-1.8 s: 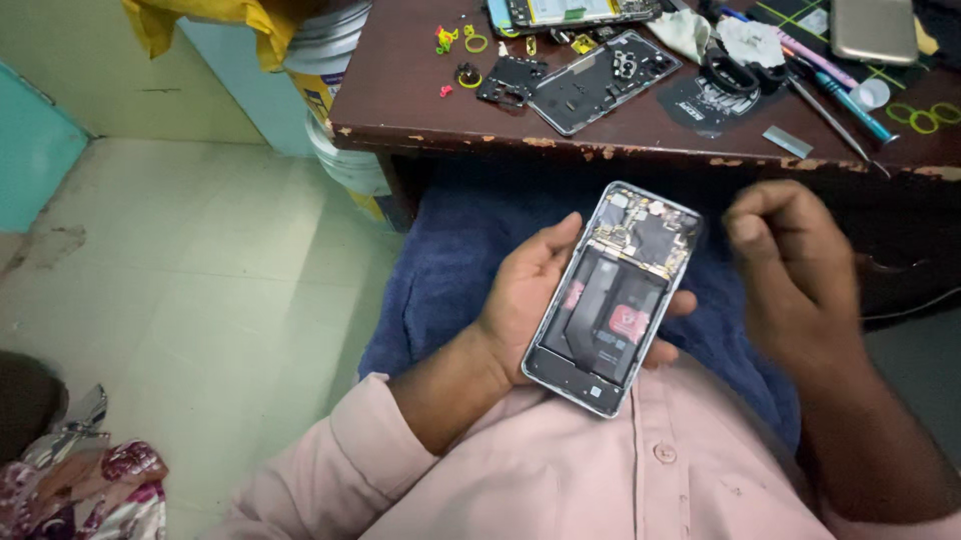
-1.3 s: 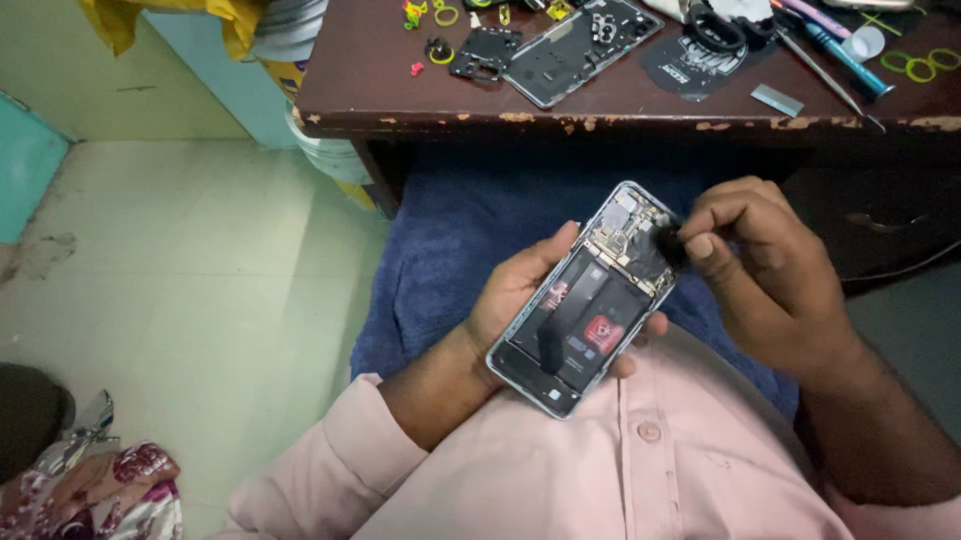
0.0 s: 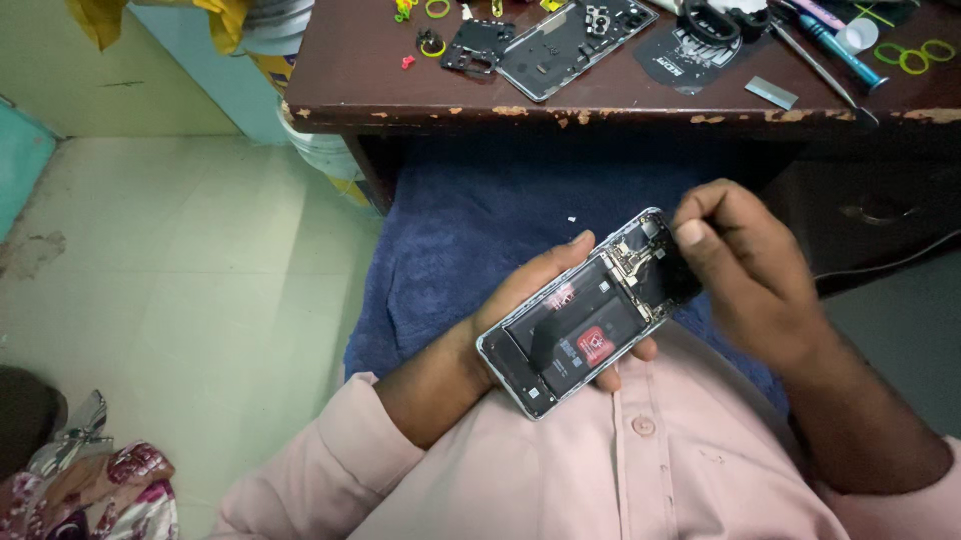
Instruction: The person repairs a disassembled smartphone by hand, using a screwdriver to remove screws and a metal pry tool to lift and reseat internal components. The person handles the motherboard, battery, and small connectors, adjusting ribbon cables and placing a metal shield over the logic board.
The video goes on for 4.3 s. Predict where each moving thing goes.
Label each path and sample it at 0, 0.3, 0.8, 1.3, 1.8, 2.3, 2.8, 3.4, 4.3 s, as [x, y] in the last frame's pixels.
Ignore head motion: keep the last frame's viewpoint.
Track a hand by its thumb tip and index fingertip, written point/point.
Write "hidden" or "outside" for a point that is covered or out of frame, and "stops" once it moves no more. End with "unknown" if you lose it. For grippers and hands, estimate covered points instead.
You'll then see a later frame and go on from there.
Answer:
black motherboard shield cover: [478, 46] [478, 46] [478, 46] [478, 46] [478, 46] [478, 46] [478, 46] [472, 47] [619, 71]
left hand: [577, 233]/[651, 274] [578, 236]/[651, 289] [575, 233]/[643, 283] [578, 233]/[643, 284] [579, 240]/[648, 290] [582, 240]/[650, 293] [580, 246]/[646, 296] [564, 231]/[636, 271] [560, 236]/[634, 275]
right hand: [688, 234]/[681, 241] [720, 180]/[711, 207] [541, 85]/[549, 73] [669, 238]/[646, 226] [660, 312]/[645, 294] [657, 337]/[651, 315] [651, 346]/[643, 320] [472, 79]/outside [663, 77]/[660, 56]

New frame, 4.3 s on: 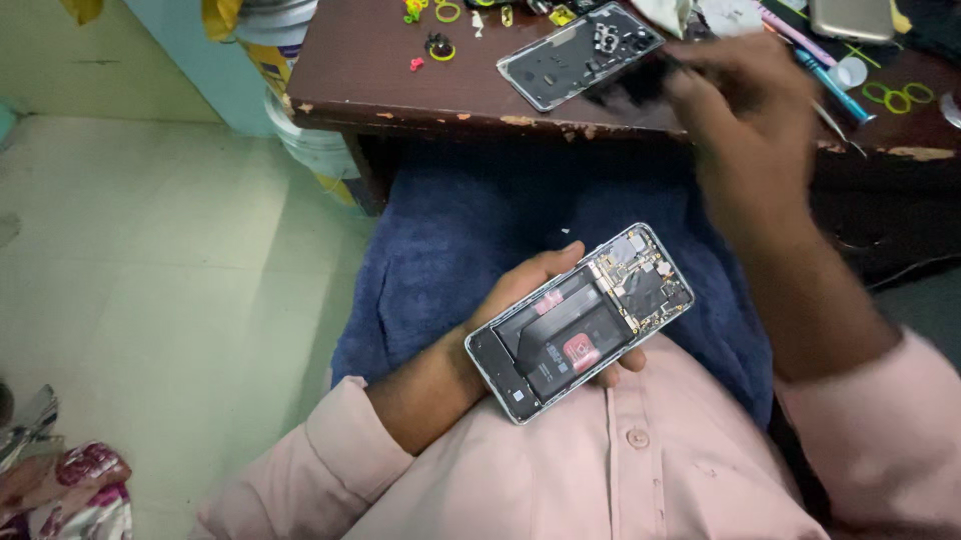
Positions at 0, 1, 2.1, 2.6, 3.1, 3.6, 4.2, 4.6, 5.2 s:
opened smartphone with exposed battery and logic board: [580, 322] [607, 289] [612, 280] [610, 280] [612, 283] [610, 282] [593, 286] [588, 283] [584, 284]
black motherboard shield cover: [634, 84] [642, 238] [626, 221] [624, 220] [629, 224] [628, 222] [526, 82] [459, 82] [459, 82]
left hand: [570, 244]/[643, 285] [597, 274]/[577, 172] [598, 281]/[588, 181] [593, 274]/[590, 184] [582, 251]/[600, 191] [576, 246]/[598, 195] [585, 270]/[581, 195] [580, 270]/[573, 196] [576, 272]/[571, 197]
right hand: [680, 92]/[677, 72] [675, 268]/[696, 200] [646, 273]/[674, 180] [647, 275]/[667, 182] [652, 278]/[670, 185] [655, 273]/[680, 183] [534, 121]/[543, 56] [554, 56]/[554, 31] [547, 101]/[547, 88]

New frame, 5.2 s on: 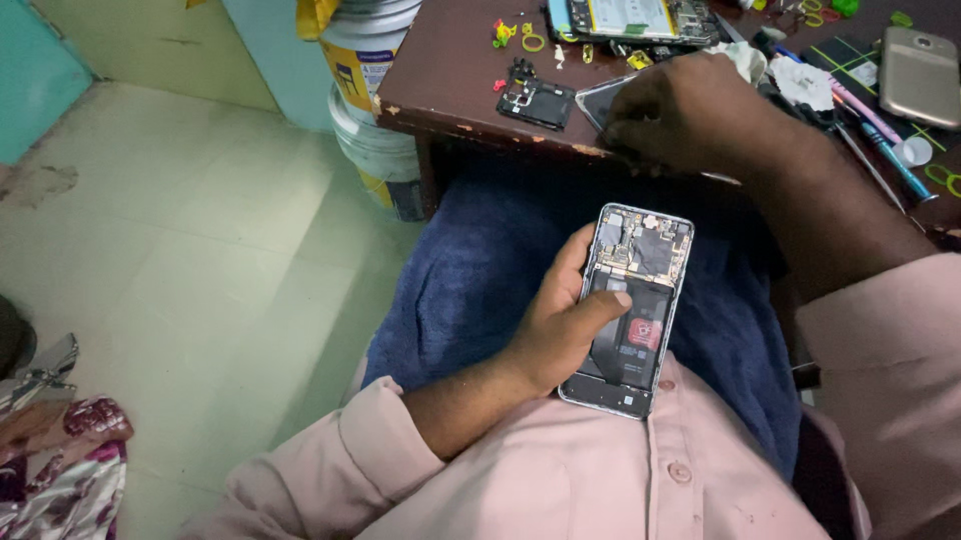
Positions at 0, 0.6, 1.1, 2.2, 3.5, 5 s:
left hand: [624, 297]/[630, 227] [622, 300]/[628, 230] [624, 301]/[627, 228] [623, 298]/[627, 228] [633, 329]/[641, 222] [661, 353]/[644, 229]
right hand: [618, 134]/[619, 123] [617, 138]/[623, 125] [624, 132]/[629, 124] [643, 81]/[630, 77] [716, 287]/[724, 274] [676, 257]/[672, 245]

